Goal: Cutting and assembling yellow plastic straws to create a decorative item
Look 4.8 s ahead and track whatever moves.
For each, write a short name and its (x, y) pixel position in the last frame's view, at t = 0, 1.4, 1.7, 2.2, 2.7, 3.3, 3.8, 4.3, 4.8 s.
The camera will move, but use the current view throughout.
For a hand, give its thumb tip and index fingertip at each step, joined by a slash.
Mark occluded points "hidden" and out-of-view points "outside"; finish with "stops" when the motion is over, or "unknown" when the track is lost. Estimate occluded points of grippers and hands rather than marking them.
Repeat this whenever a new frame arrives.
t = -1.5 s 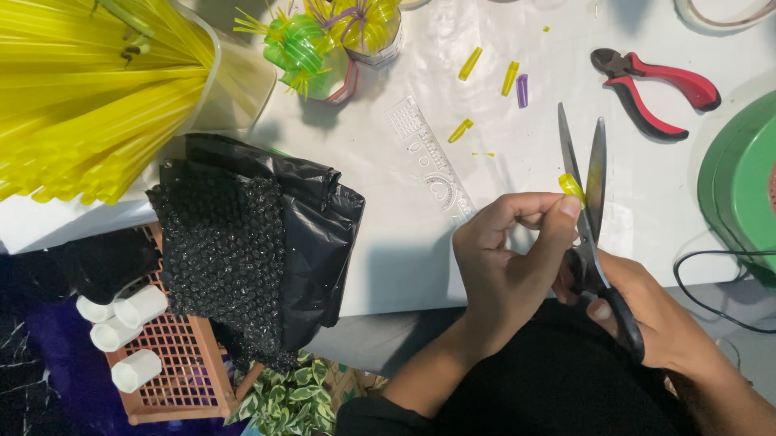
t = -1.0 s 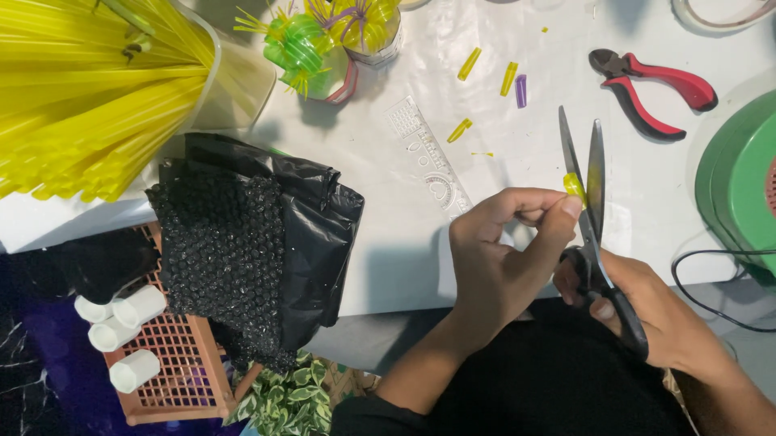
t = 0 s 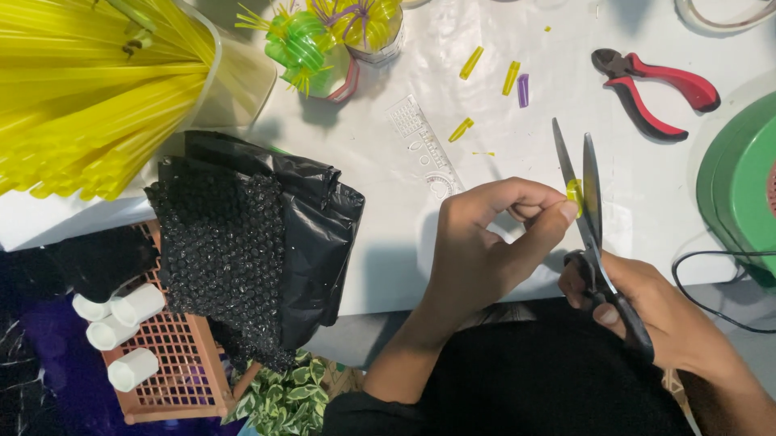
black-handled scissors: (594, 252) (593, 255) (592, 256) (590, 257) (587, 257) (586, 258) (584, 256) (705, 201) (688, 183)
short yellow straw piece: (575, 194) (569, 197) (565, 200) (561, 204) (555, 205) (551, 208) (553, 203) (564, 220) (564, 210)
left hand: (565, 210)/(559, 226) (558, 208)/(553, 221) (553, 211)/(551, 223) (545, 212)/(548, 228) (536, 214)/(543, 228) (533, 214)/(535, 228) (536, 211)/(541, 223) (543, 231)/(544, 235) (564, 221)/(554, 219)
right hand: (604, 303)/(576, 302) (598, 302)/(582, 303) (594, 301)/(587, 304) (594, 305)/(588, 304) (594, 305)/(588, 303) (591, 305)/(588, 308) (605, 318)/(571, 296) (606, 234)/(633, 236) (575, 203)/(617, 195)

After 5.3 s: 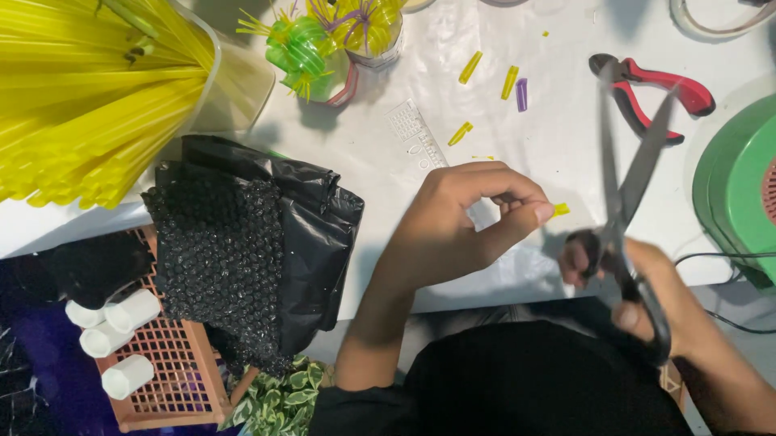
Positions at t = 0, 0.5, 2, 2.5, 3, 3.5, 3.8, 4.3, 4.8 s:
black-handled scissors: (616, 228) (585, 265) (579, 269) (637, 228) (618, 228) (612, 228) (620, 225) (635, 222) (643, 221)
short yellow straw piece: (559, 210) (570, 226) hidden (482, 139) (466, 131) (453, 124) stops
left hand: (543, 209)/(546, 221) (563, 226)/(558, 239) (553, 225)/(553, 234) (471, 151)/(473, 152) (458, 147)/(457, 147) (443, 135)/(443, 122) (479, 161)/(483, 144) (503, 191)/(516, 166) (487, 143)/(491, 108)
right hand: (613, 300)/(588, 280) (614, 341)/(565, 321) (602, 324)/(571, 321) (643, 303)/(588, 263) (625, 293)/(582, 262) (611, 290)/(579, 264) (617, 290)/(584, 255) (629, 292)/(590, 250) (636, 290)/(595, 247)

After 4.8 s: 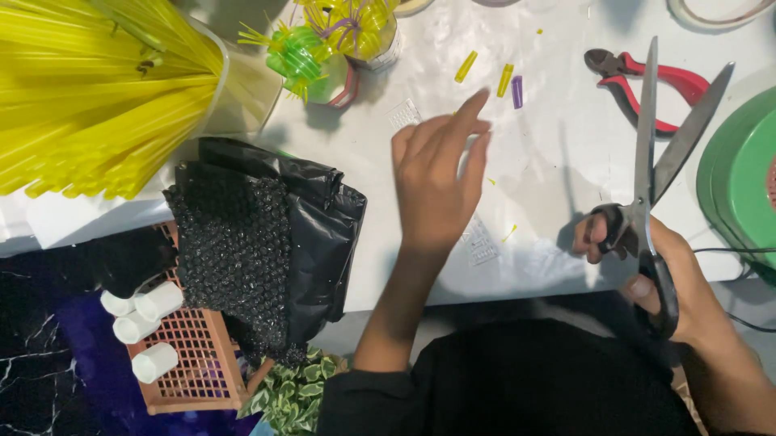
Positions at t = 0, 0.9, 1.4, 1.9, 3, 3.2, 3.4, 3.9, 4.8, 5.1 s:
black-handled scissors: (643, 211) (633, 225) (638, 227) (630, 227) (665, 127) (664, 127) (673, 125) (641, 158) (554, 219) (556, 220)
short yellow straw piece: (504, 80) (504, 80) (504, 80) (504, 80) (553, 146) (556, 148) (557, 156) (529, 139) (543, 147) (544, 152)
left hand: (485, 135)/(486, 101) (500, 226)/(505, 225) (526, 248)/(514, 229) (488, 89)/(487, 67) (541, 150)/(539, 140) (542, 152)/(539, 142) (535, 157)/(540, 144) (515, 148)/(518, 151) (526, 157)/(527, 171) (529, 162)/(524, 177)
right hand: (633, 279)/(596, 239) (621, 290)/(590, 249) (627, 290)/(595, 250) (621, 294)/(588, 251) (554, 165)/(592, 154) (554, 165)/(589, 156) (558, 157)/(598, 148) (562, 225)/(584, 188) (549, 272)/(537, 269) (553, 274)/(532, 262)

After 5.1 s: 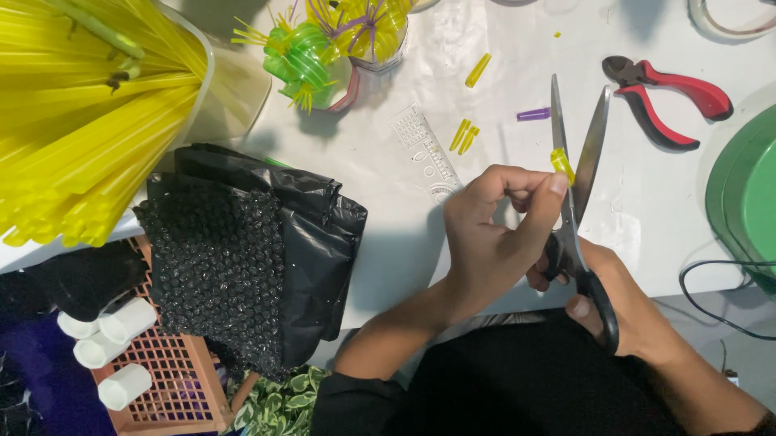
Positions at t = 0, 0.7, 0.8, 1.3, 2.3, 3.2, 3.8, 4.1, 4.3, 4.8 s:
short yellow straw piece: (563, 166) (564, 170) (564, 171) (563, 170) (563, 173) (558, 178) (557, 180) (555, 185) (555, 186) (550, 192)
left hand: (553, 180)/(547, 195) (556, 185)/(548, 197) (556, 184)/(549, 197) (554, 183)/(549, 194) (554, 184)/(547, 204) (549, 189)/(540, 208) (546, 193)/(537, 210) (547, 195)/(539, 212) (548, 198)/(537, 212) (542, 201)/(528, 218)
right hand: (574, 299)/(541, 278) (575, 290)/(539, 279) (574, 288)/(539, 279) (574, 285)/(547, 287) (577, 285)/(551, 290) (578, 288)/(559, 288) (577, 286)/(564, 291) (583, 287)/(569, 290) (581, 287)/(571, 291) (583, 291)/(579, 295)

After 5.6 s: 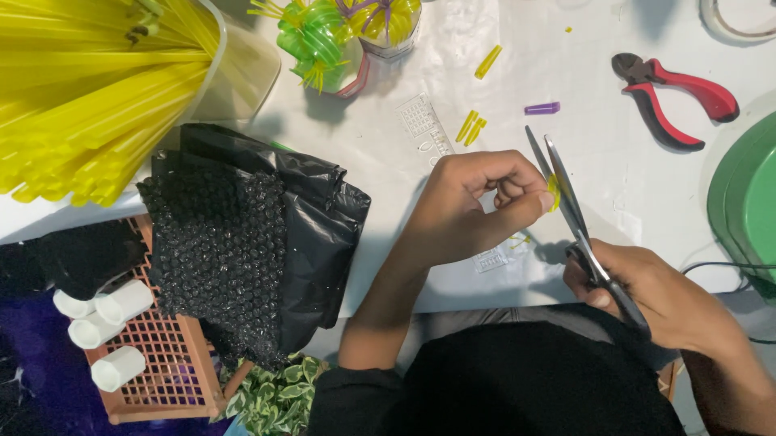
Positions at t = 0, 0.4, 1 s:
right hand: (585, 287)/(589, 295) (585, 290)/(592, 298) (617, 319)/(577, 302)

